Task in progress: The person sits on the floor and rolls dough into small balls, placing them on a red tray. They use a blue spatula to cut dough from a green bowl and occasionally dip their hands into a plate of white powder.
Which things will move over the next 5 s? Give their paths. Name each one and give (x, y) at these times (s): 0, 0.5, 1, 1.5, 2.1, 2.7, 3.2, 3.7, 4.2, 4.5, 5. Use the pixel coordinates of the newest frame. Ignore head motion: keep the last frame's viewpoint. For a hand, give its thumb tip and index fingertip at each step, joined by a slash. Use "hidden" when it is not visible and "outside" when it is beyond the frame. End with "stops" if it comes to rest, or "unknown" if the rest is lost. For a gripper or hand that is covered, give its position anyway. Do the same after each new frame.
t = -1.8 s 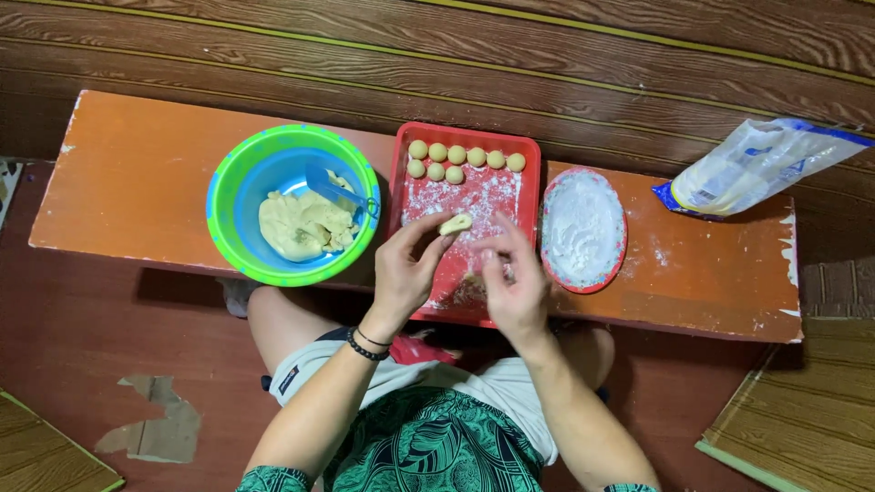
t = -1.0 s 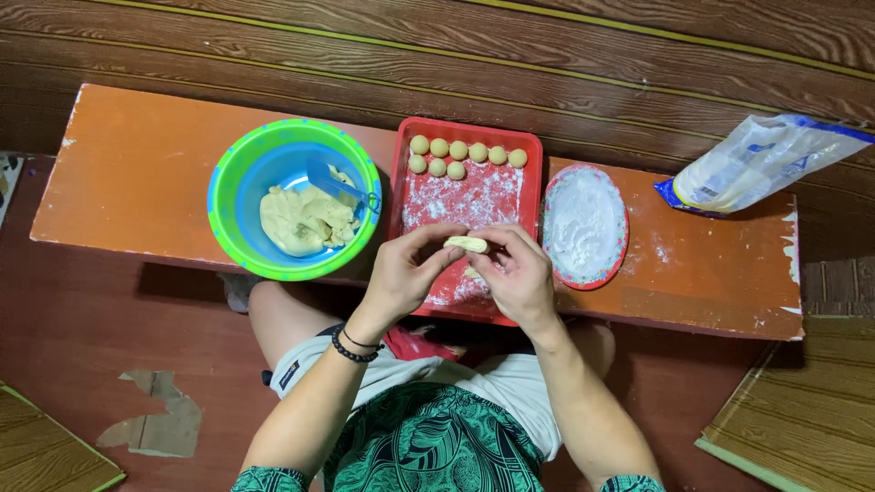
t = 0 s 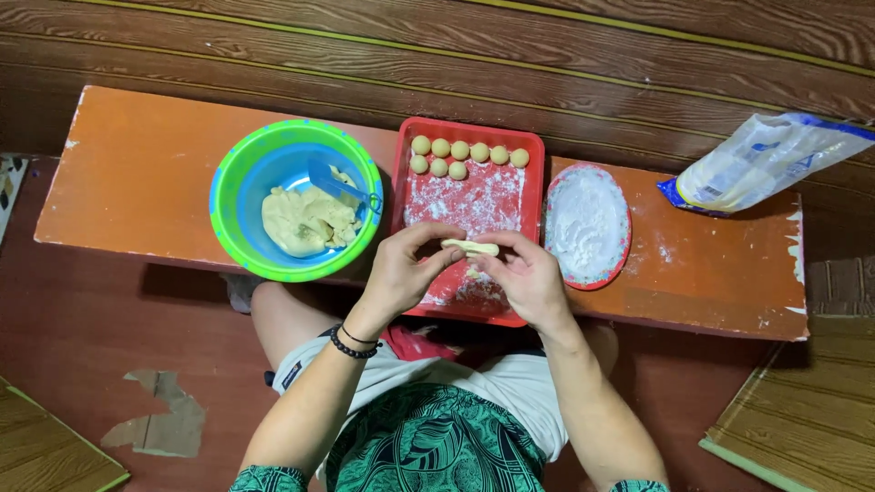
small piece of yellow dough: (470, 247) (472, 236) (459, 215) (471, 243) (473, 248) (459, 219) (462, 249) (471, 245) (468, 231) (462, 220) (466, 249)
left hand: (464, 253)/(465, 234) (451, 234)/(446, 205) (465, 234)/(451, 199) (466, 252)/(468, 227) (462, 255)/(461, 233) (458, 242)/(446, 206) (463, 253)/(460, 229) (455, 254)/(457, 231) (444, 241)/(438, 214) (463, 243)/(448, 209) (461, 252)/(460, 232)
right hand: (478, 258)/(481, 233) (494, 247)/(493, 226) (468, 270)/(483, 213) (474, 255)/(478, 230) (480, 257)/(484, 236) (476, 263)/(481, 221) (461, 265)/(467, 233) (485, 257)/(482, 234) (494, 242)/(497, 217) (467, 271)/(484, 217) (462, 262)/(469, 233)

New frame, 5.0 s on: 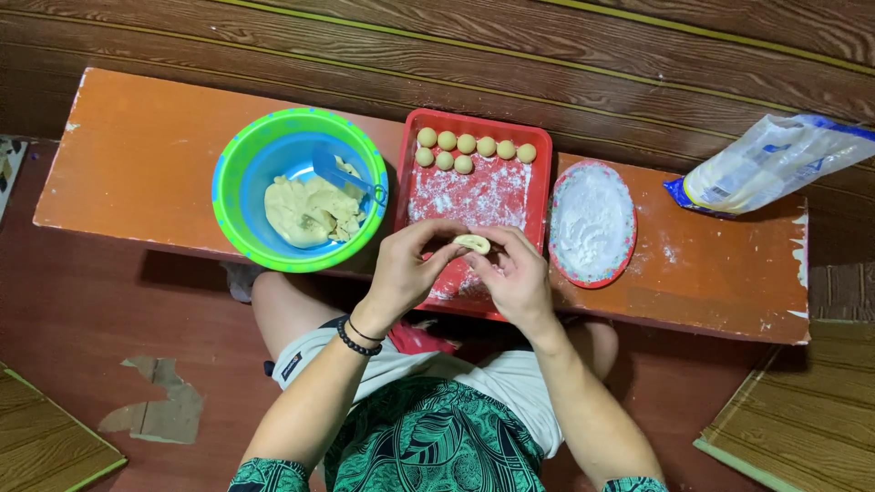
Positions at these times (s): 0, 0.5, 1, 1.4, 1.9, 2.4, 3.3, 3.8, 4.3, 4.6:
small piece of yellow dough: (473, 243) (475, 250) (468, 230) (464, 221) (476, 247) (479, 255) (466, 223) (478, 243) hidden hidden
left hand: (468, 246)/(467, 226) (459, 249)/(459, 229) (446, 239)/(441, 213) (469, 242)/(456, 208) (469, 260)/(471, 227) (471, 260)/(474, 241) (457, 240)/(447, 210) (465, 246)/(464, 218) (434, 225)/(448, 224) (435, 260)/(472, 225)
right hand: (468, 256)/(476, 228) (490, 259)/(490, 236) (498, 248)/(497, 222) (468, 279)/(477, 228) (473, 261)/(481, 233) (471, 268)/(478, 248) (489, 258)/(492, 224) (493, 262)/(501, 228) (453, 297)/(443, 279) (415, 305)/(444, 218)

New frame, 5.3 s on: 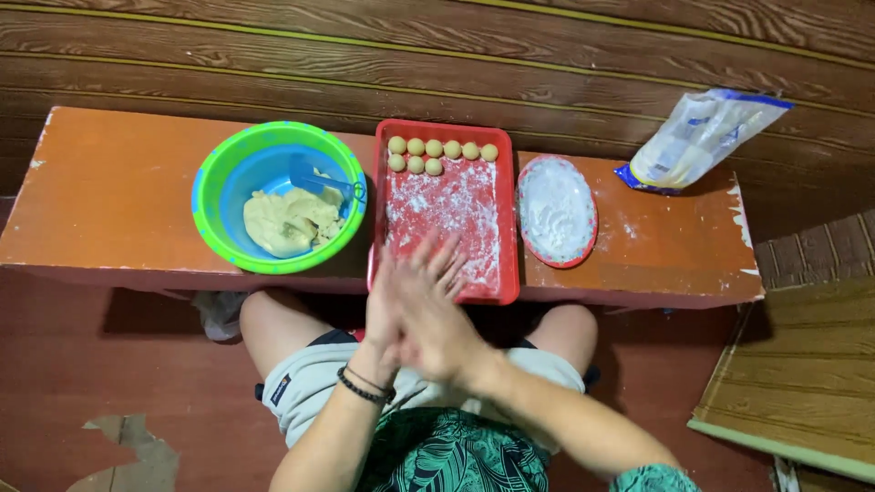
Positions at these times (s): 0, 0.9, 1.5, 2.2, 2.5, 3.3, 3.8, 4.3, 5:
small piece of yellow dough: hidden (433, 265) (409, 256) (415, 287) hidden hidden hidden hidden hidden
left hand: (394, 257)/(445, 237) (429, 247)/(440, 259) (410, 231)/(419, 232) (429, 220)/(459, 211) (406, 210)/(442, 204) (390, 223)/(424, 209) (393, 224)/(427, 206) (402, 244)/(431, 219) (430, 236)/(432, 247)
right hand: (379, 363)/(380, 275) (479, 236)/(477, 218) (470, 264)/(471, 255) (397, 284)/(394, 233) (404, 277)/(407, 225) (397, 280)/(398, 227) (421, 242)/(423, 201) (399, 267)/(398, 228) (418, 178)/(414, 156)

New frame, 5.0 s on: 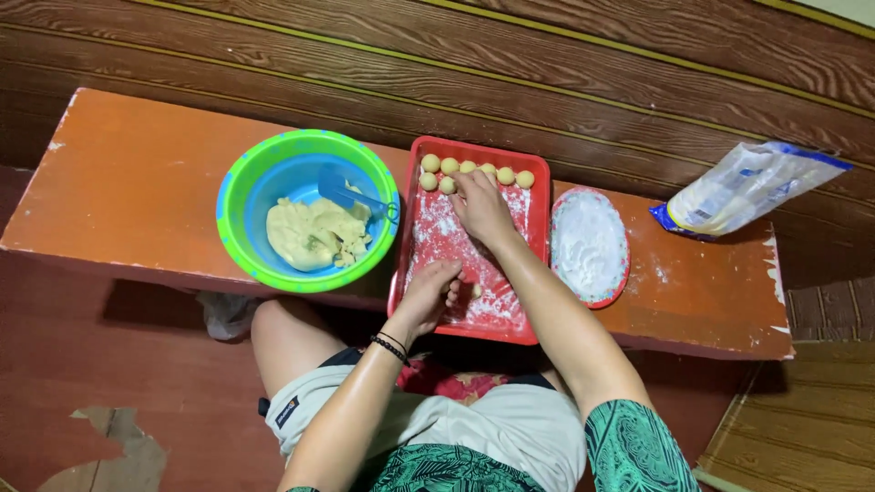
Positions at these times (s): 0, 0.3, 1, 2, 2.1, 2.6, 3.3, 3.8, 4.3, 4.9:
left hand: (460, 261)/(460, 272) (457, 263)/(459, 274) (459, 263)/(458, 275) (455, 260)/(460, 253) (454, 260)/(458, 240) (491, 269)/(511, 261) (437, 269)/(455, 248) (470, 268)/(483, 257) (485, 257)/(496, 263) (455, 238)/(458, 232)
right hand: (452, 198)/(449, 175) (443, 195)/(441, 176) (456, 194)/(460, 183) (465, 213)/(463, 208) (463, 223)/(458, 213) (478, 259)/(473, 220) (470, 262)/(471, 223) (454, 276)/(456, 230) (474, 242)/(481, 210) (486, 272)/(480, 250)

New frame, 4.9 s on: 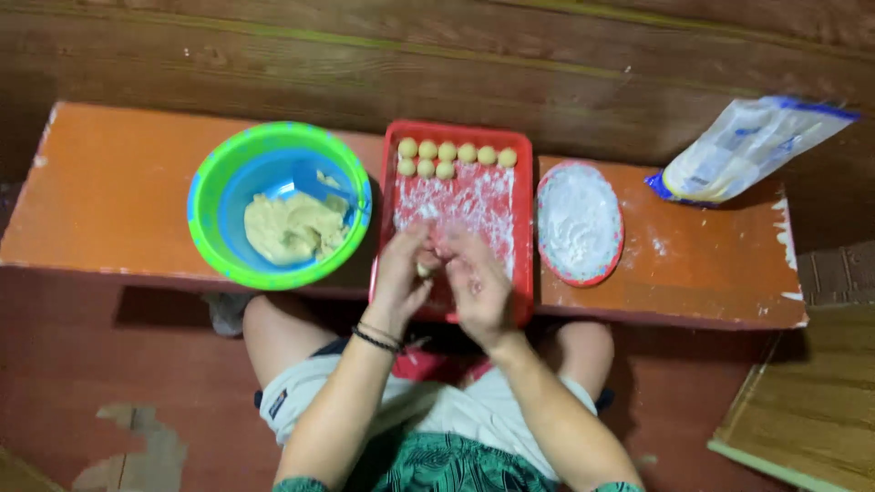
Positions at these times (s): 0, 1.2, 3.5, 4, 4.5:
small piece of yellow dough: (424, 268) (413, 282) hidden hidden hidden
left hand: (426, 227)/(430, 220) (426, 251)/(429, 229) (456, 255)/(454, 219) (461, 266)/(477, 250) (440, 240)/(477, 223)
right hand: (448, 261)/(441, 239) (412, 249)/(415, 207) (409, 302)/(412, 253) (436, 283)/(436, 244) (424, 288)/(421, 235)

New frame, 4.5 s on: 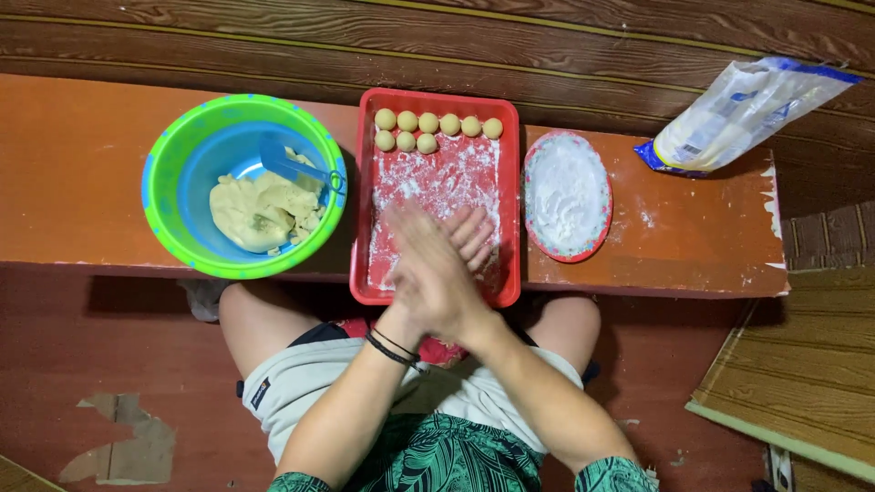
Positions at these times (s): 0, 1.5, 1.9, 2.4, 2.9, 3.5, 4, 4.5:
small piece of yellow dough: hidden (453, 256) (416, 273) (439, 266) (428, 256) (400, 265) (409, 246) (444, 216)
left hand: (419, 222)/(459, 202) (435, 233)/(455, 232) (406, 225)/(443, 207) (432, 244)/(449, 237) (430, 223)/(451, 205) (404, 238)/(418, 226) (400, 228)/(415, 217) (378, 199)/(447, 181)
right hand: (403, 275)/(398, 218) (452, 220)/(450, 176) (401, 285)/(398, 231) (436, 233)/(433, 193) (460, 221)/(450, 190) (571, 216)/(569, 195) (566, 237)/(551, 211) (465, 293)/(434, 263)

